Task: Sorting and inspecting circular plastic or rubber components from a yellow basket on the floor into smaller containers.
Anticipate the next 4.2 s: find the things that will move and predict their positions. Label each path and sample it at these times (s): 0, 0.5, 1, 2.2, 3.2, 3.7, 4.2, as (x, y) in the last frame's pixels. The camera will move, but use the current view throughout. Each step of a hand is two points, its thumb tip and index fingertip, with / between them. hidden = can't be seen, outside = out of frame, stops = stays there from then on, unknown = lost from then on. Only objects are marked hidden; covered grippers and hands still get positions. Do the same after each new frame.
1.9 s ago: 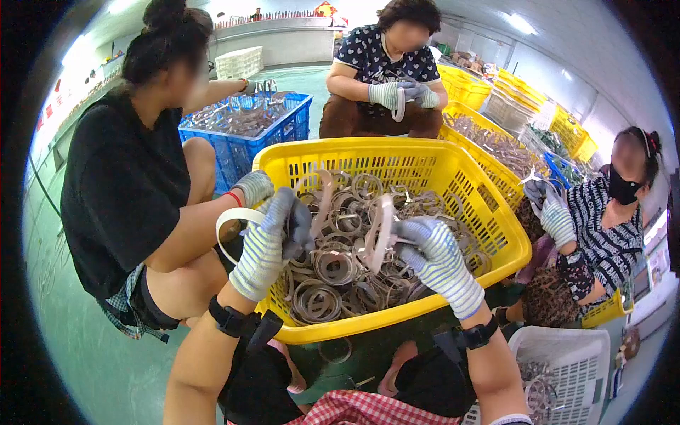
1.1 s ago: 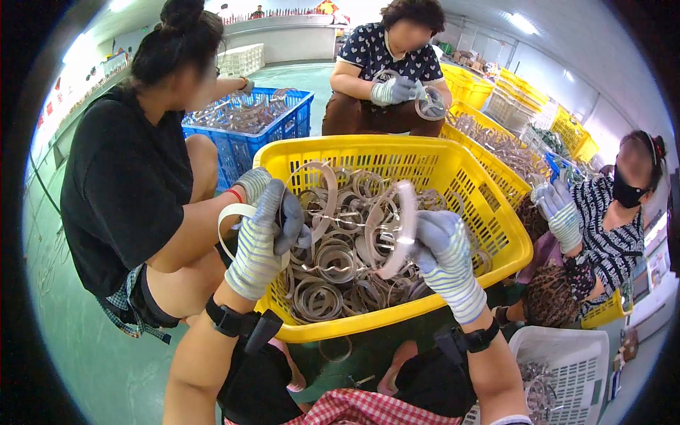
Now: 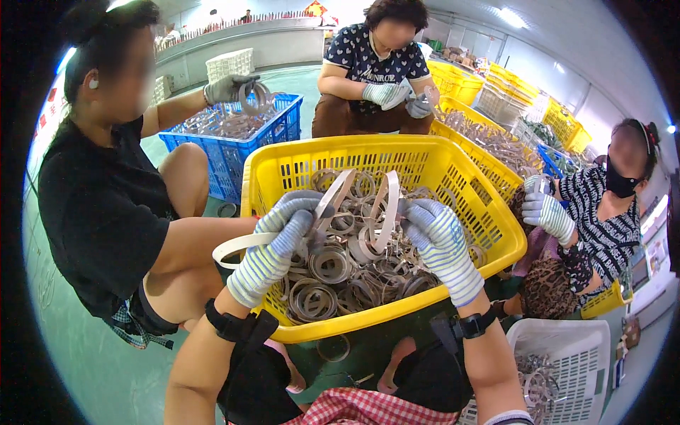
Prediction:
metal wire holder with a beige ring clipped on: (385, 214) (421, 186) (374, 225) (372, 222) stops
beige ring: (335, 199) (330, 229) (310, 208) (336, 213) (355, 189) (356, 189) (363, 188)
cream-white ring: (244, 251) (240, 240) (233, 234) (237, 253) (263, 271) stops
left hand: (307, 210)/(325, 205) (291, 193)/(312, 190) (283, 192)/(296, 176) (295, 201)/(307, 185) (326, 232)/(321, 195) (348, 257)/(314, 189) (343, 253)/(311, 188)
right hand: (412, 229)/(403, 208) (433, 207)/(436, 190) (401, 239)/(396, 221) (396, 238)/(389, 221) (392, 232)/(379, 234) (386, 235)/(369, 249) (385, 239)/(368, 246)

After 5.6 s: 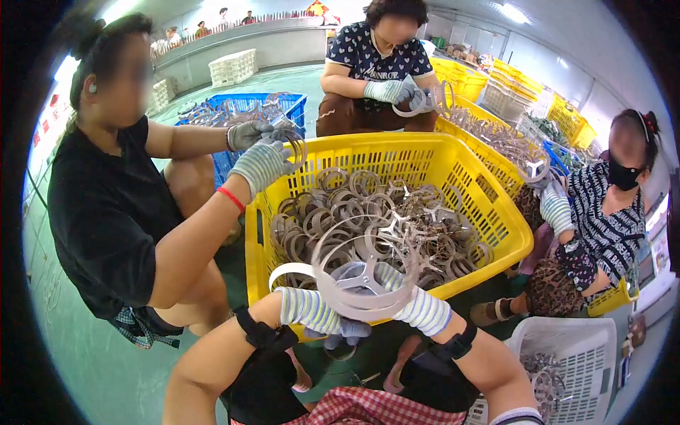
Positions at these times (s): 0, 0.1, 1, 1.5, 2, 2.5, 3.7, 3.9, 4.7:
metal wire holder with a beige ring clipped on: (365, 280) (375, 260) (380, 240) (373, 233) (373, 232) (380, 226) (382, 226) (384, 229) (351, 198)
beige ring: (364, 252) (371, 231) (359, 225) (349, 220) (350, 219) (357, 213) (363, 210) (365, 214) (366, 190)
cream-white ring: (294, 278) (308, 261) (319, 202) (328, 201) (333, 206) (339, 199) (346, 200) (348, 203) (348, 171)
left hand: (363, 328)/(365, 325) (358, 318)/(372, 297) (290, 197)/(307, 190) (306, 205)/(318, 196) (310, 208)/(323, 202) (318, 221)/(331, 202) (337, 237)/(318, 186) (338, 237)/(327, 198) (386, 203)/(380, 180)
right hand: (354, 290)/(338, 272) (360, 279)/(348, 257) (381, 257)/(378, 235) (386, 249)/(383, 240) (388, 248)/(385, 239) (393, 238)/(387, 238) (404, 235)/(399, 254) (407, 238)/(403, 261) (414, 232)/(407, 237)

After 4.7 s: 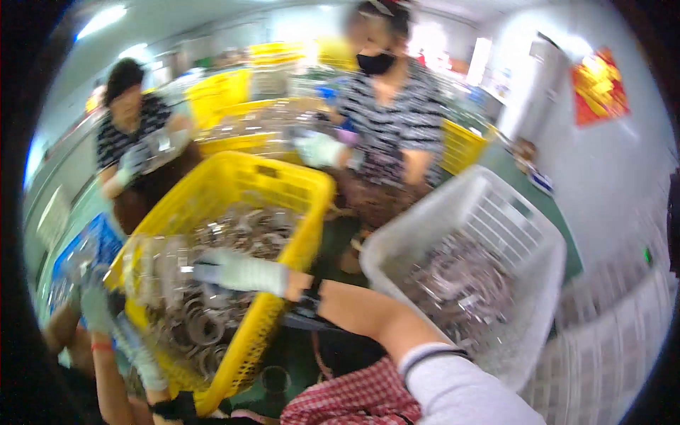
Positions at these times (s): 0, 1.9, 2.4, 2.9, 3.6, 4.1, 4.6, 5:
metal wire holder with a beige ring clipped on: (175, 271) (462, 292) hidden hidden hidden hidden hidden hidden
three-pronged metal wire holder: hidden hidden hidden hidden (223, 223) (216, 219) (218, 246) (231, 231)
left hand: (169, 267)/(158, 253) (167, 308)/(162, 296) (177, 288)/(179, 275) (162, 291)/(161, 282) (168, 290)/(170, 282) (165, 294)/(168, 286) (159, 297)/(164, 293) (205, 326)/(209, 321)
right hand: (199, 271)/(205, 275) (511, 216)/(503, 222) (182, 230)/(180, 233) (230, 280)/(231, 271) (223, 214)/(222, 208) (222, 199)/(219, 197) (222, 231)/(220, 232) (253, 222)/(242, 227)

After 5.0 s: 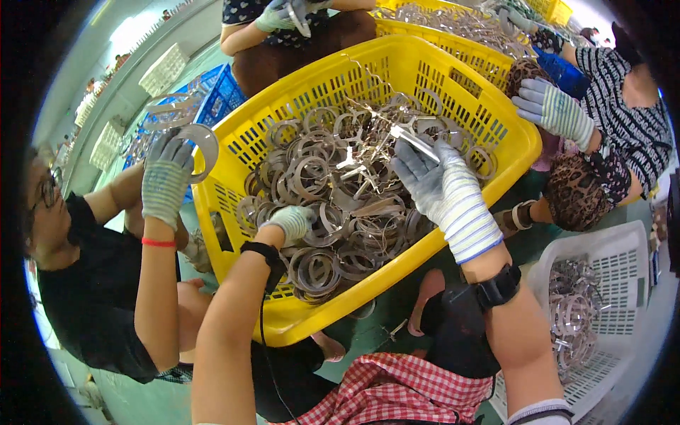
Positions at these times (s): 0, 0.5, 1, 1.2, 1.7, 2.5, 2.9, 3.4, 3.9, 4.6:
three-pronged metal wire holder: (402, 135) (397, 133) (378, 131) (388, 121) (401, 160) (341, 205) (348, 223) (338, 234) (378, 192) (382, 172)
bunch of pale rings: hidden hidden (303, 227) (301, 226) (288, 223) (318, 260) (317, 257) (298, 270) (289, 304) (289, 265)
gray ring: hidden hidden hidden hidden hidden hidden hidden hidden (320, 214) (233, 195)
left hand: (306, 225)/(312, 219) (312, 256)/(313, 245) (294, 249)/(296, 236) (289, 227)/(286, 215) (279, 215)/(286, 204) (324, 284)/(321, 243) (301, 248)/(304, 211) (276, 239)/(288, 210) (296, 275)/(308, 247) (263, 225)/(255, 205)
right hand: (441, 138)/(420, 137) (436, 135)/(412, 137) (394, 149)/(381, 144) (386, 151)/(376, 143) (382, 170)/(380, 162) (333, 229)/(321, 221) (336, 222)/(328, 220) (328, 244)/(325, 243) (375, 180)/(361, 185) (367, 198)/(359, 195)

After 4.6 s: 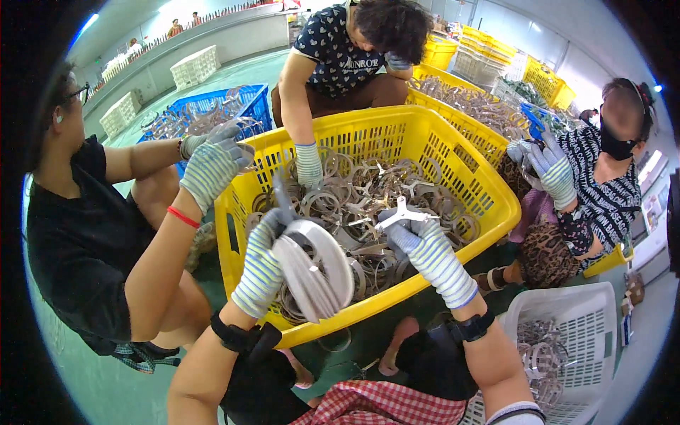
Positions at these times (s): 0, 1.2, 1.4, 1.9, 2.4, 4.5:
three-pronged metal wire holder: (403, 214) (395, 224) (385, 232) (392, 235) (392, 230) (373, 232)
bunch of pale rings: (314, 270) (284, 268) (292, 261) (296, 268) (296, 265) (339, 306)
gray ring: (283, 200) (254, 210) (255, 202) (279, 198) (277, 220) (376, 208)
left hand: (302, 231)/(298, 214) (258, 218)/(278, 215) (261, 209)/(280, 203) (280, 217)/(296, 217) (288, 219)/(304, 218) (337, 275)/(336, 217)
right hand: (388, 231)/(380, 228) (389, 235)/(381, 231) (389, 244)/(377, 247) (381, 250)/(376, 243) (388, 244)/(387, 243) (389, 229)/(369, 249)

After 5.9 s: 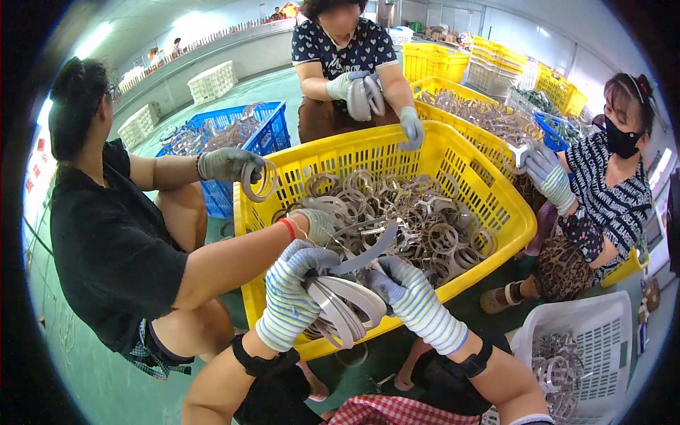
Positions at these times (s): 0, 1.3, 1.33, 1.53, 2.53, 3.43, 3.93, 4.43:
three-pronged metal wire holder: (371, 263) (404, 243) (410, 244) (388, 272) (418, 250) (397, 261) (397, 261) (396, 254)
bunch of pale rings: (345, 308) (333, 300) (334, 301) (341, 305) (339, 325) (252, 289) (256, 304) (262, 319)
gray ring: (367, 250) (399, 231) (408, 231) (388, 267) (432, 221) (393, 252) (385, 258) (387, 256)
cream-white ring: hidden hidden hidden hidden (366, 252) (289, 206) (299, 210) (322, 233)
left hand: (338, 279)/(335, 259) (329, 271)/(327, 238) (330, 272)/(328, 238) (329, 282)/(338, 254) (339, 310)/(352, 285) (258, 227)/(274, 220) (264, 236)/(280, 226) (289, 258)/(297, 244)
right hand: (371, 278)/(363, 273) (392, 261)/(381, 270) (392, 262)/(383, 266) (383, 284)/(372, 269) (424, 232)/(407, 237) (396, 276)/(395, 256) (398, 277)/(399, 256) (404, 268)/(400, 249)

